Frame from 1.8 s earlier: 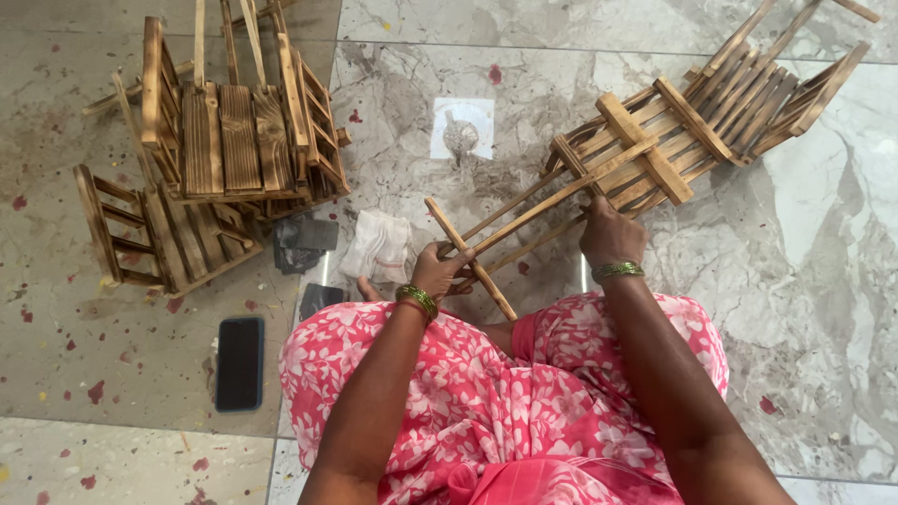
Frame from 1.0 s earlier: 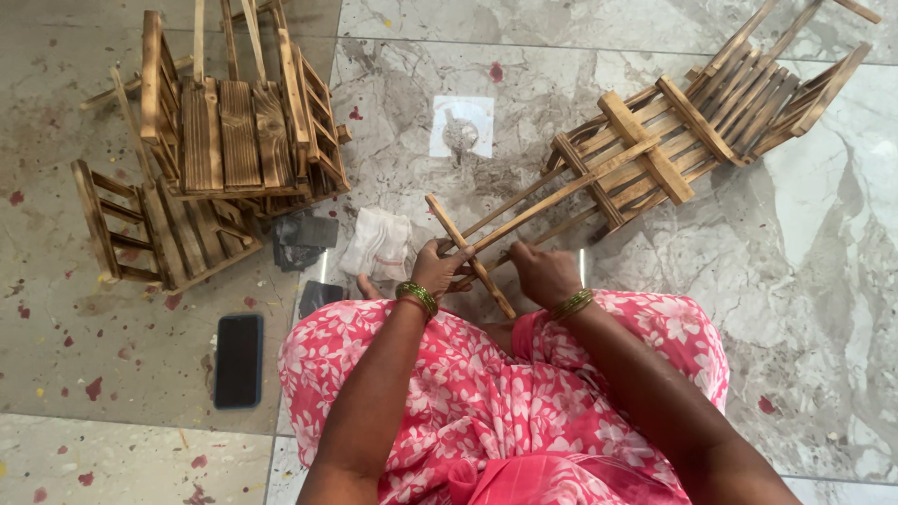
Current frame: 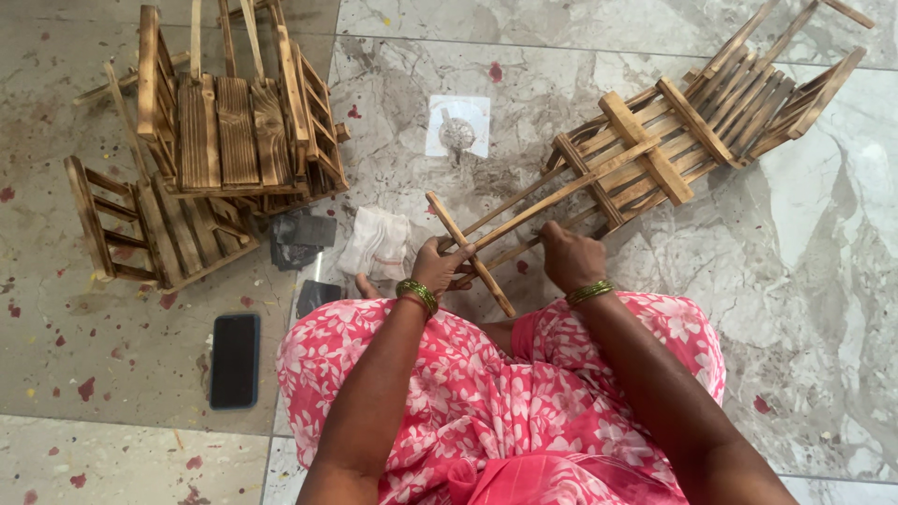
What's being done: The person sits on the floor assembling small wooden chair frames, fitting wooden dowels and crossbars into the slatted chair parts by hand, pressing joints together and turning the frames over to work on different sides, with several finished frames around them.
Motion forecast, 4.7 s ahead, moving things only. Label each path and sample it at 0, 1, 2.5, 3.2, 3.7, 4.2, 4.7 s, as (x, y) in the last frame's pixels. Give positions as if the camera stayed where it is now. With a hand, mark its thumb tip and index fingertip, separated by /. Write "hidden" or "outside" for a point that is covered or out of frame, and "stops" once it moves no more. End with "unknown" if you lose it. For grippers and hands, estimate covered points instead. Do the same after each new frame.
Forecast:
wooden toy cart frame: (617, 161) (620, 161) (624, 159) (620, 160) (621, 159) (598, 162) (592, 169)
left hand: (472, 244)/(459, 240) (476, 244)/(461, 238) (481, 243)/(464, 238) (478, 243)/(462, 238) (479, 243)/(463, 237) (441, 220)/(406, 199) (441, 236)/(428, 212)
right hand: (549, 224)/(553, 231) (507, 256)/(513, 256) (561, 229)/(569, 234) (504, 259)/(513, 258) (526, 264)/(538, 253) (621, 195)/(626, 194) (618, 216)/(625, 208)

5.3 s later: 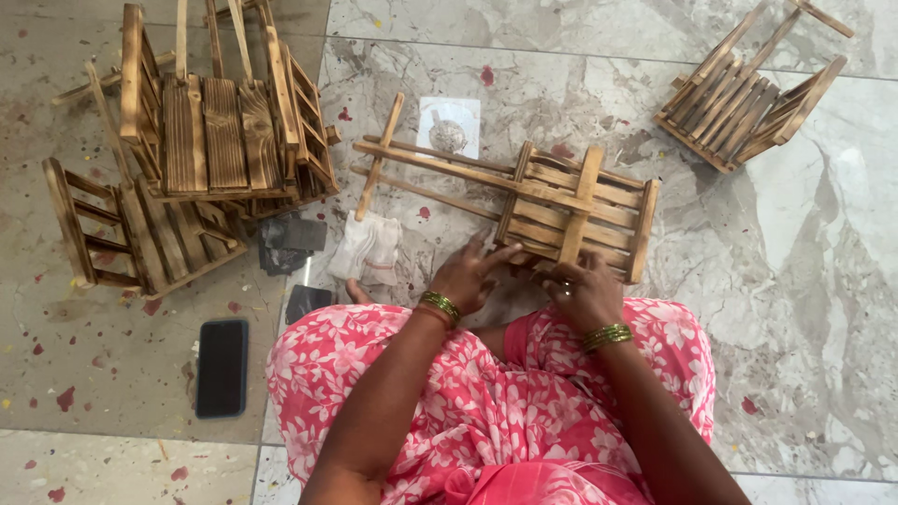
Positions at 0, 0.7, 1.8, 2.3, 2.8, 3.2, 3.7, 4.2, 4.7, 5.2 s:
wooden toy cart frame: (558, 205) (548, 218) (535, 223) stops
left hand: (494, 282)/(517, 243) (495, 282)/(501, 263) (481, 252)/(491, 245) (481, 248)/(494, 241) (482, 256)/(489, 249) (484, 239)/(493, 232) (488, 227)/(497, 218) (486, 220)/(494, 214) (488, 221)/(498, 210) (487, 225)/(494, 220)
right hand: (545, 282)/(550, 270) (529, 238)/(520, 232) (528, 222)/(535, 189) (528, 219)/(536, 190) (530, 219)/(535, 193) (530, 218)/(535, 193) (531, 218)/(535, 194) (528, 217)/(533, 195) (528, 218)/(532, 203) (531, 219)/(534, 205)

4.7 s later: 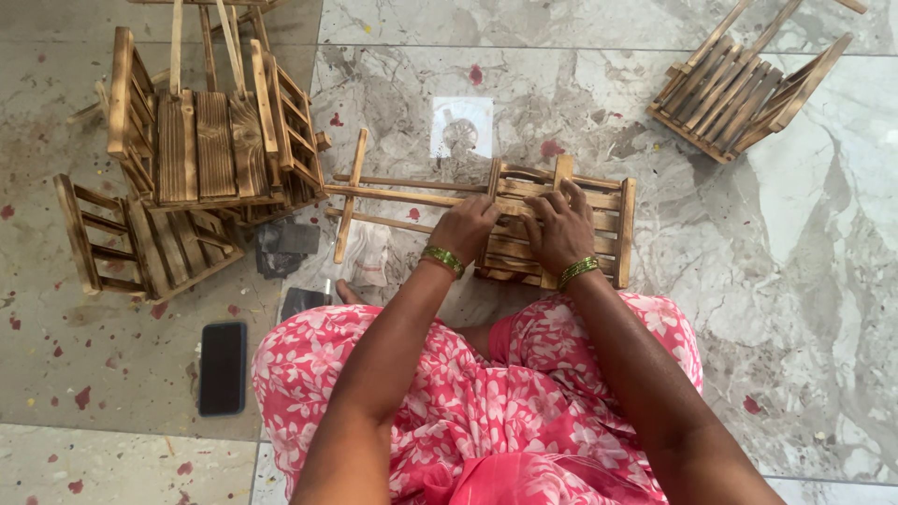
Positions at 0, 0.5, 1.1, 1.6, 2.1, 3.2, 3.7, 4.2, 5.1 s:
left hand: (486, 221)/(495, 209) (485, 225)/(492, 220) (487, 219)/(497, 211) (486, 228)/(494, 221) (479, 232)/(489, 224) (473, 233)/(480, 225) (473, 238)/(485, 230) (481, 242)/(491, 236) (480, 245)/(493, 234)

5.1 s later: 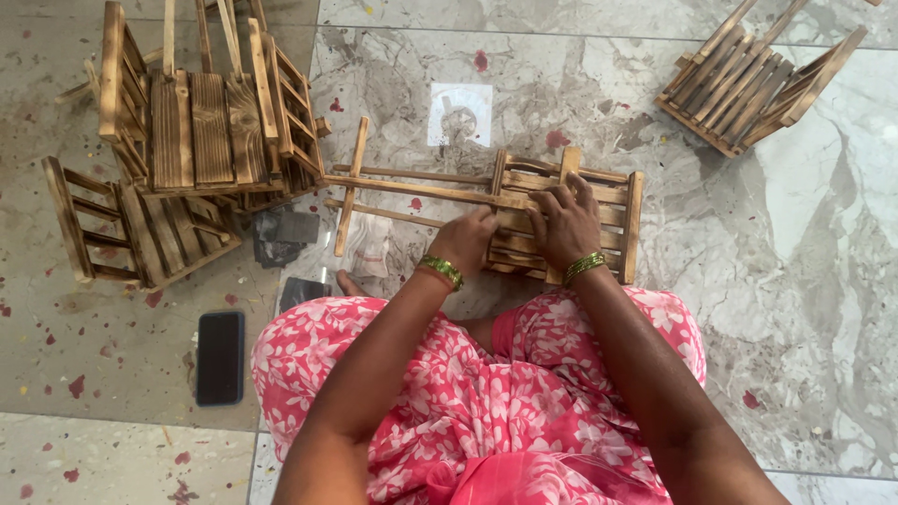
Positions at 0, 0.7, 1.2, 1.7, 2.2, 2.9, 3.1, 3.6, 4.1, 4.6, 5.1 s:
wooden toy cart frame: (537, 210) (537, 210) (537, 211) (539, 211) (538, 210) (538, 211) (541, 211) (545, 217) (553, 223) stops
small piece of sandpaper: hidden hidden hidden hidden hidden hidden (487, 239) (515, 165) (520, 175) hidden hidden
left hand: (480, 236)/(494, 225) (475, 248)/(489, 237) (479, 246)/(494, 235) (476, 241)/(490, 233) (475, 244)/(487, 239) (477, 251)/(485, 240) (486, 251)/(485, 238) (514, 264)/(505, 228) (524, 273)/(506, 226) stops
right hand: (530, 211)/(533, 196) (530, 210)/(533, 195) (532, 209)/(535, 194) (531, 209)/(535, 195) (531, 210)/(534, 196) (516, 219)/(517, 199) (496, 256)/(489, 230) (522, 164)/(515, 150) (523, 177)/(519, 173) (522, 184)/(515, 184) (529, 185)/(524, 182)

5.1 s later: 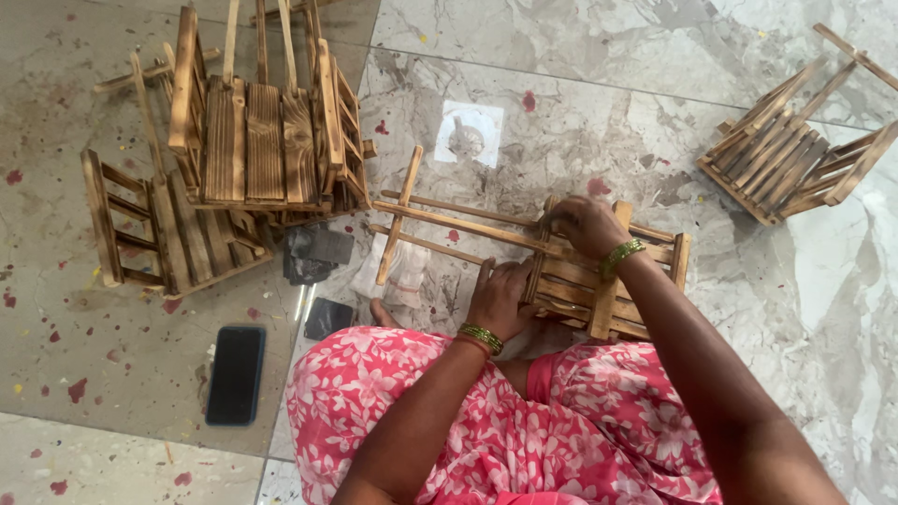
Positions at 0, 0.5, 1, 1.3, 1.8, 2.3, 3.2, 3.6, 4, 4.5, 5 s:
small piece of sandpaper: hidden hidden hidden hidden hidden hidden hidden hidden hidden (552, 207) (544, 231)

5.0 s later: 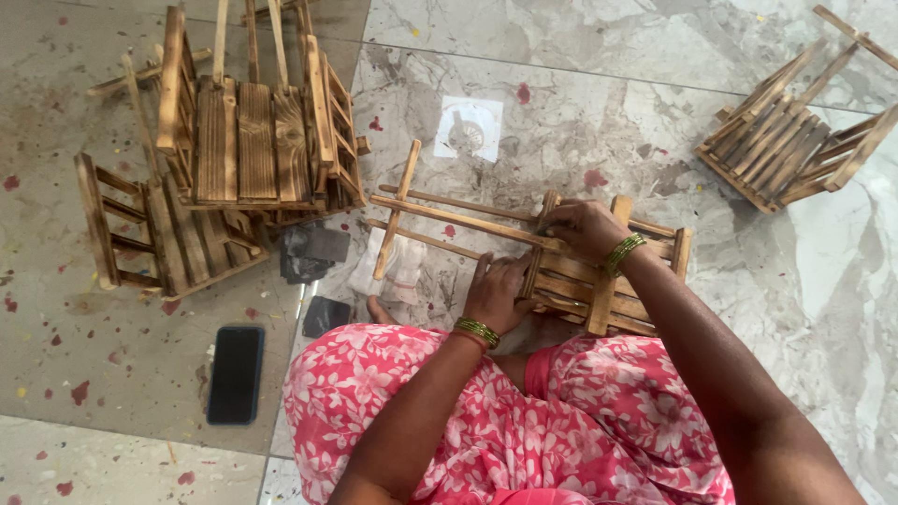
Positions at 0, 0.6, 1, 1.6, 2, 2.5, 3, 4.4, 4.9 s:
wooden toy cart frame: (574, 255) (573, 253) (577, 253) (571, 248) (569, 245) (568, 242) (571, 239) (568, 228) (550, 239)
small piece of sandpaper: (543, 224) (597, 229) (636, 232) hidden hidden hidden hidden hidden (634, 217)
left hand: (537, 304)/(529, 252) (537, 303)/(529, 252) (533, 302)/(522, 256) (524, 295)/(513, 249) (521, 292)/(510, 246) (521, 290)/(511, 242) (524, 286)/(512, 237) (574, 296)/(589, 276) (551, 293)/(565, 277)
right hand: (550, 224)/(543, 217) (552, 219)/(545, 214) (633, 234)/(634, 225) (594, 285)/(589, 281) (587, 296)/(579, 292) (590, 291)/(583, 290) (592, 289)/(586, 287) (606, 238)/(608, 228) (633, 220)/(638, 208)

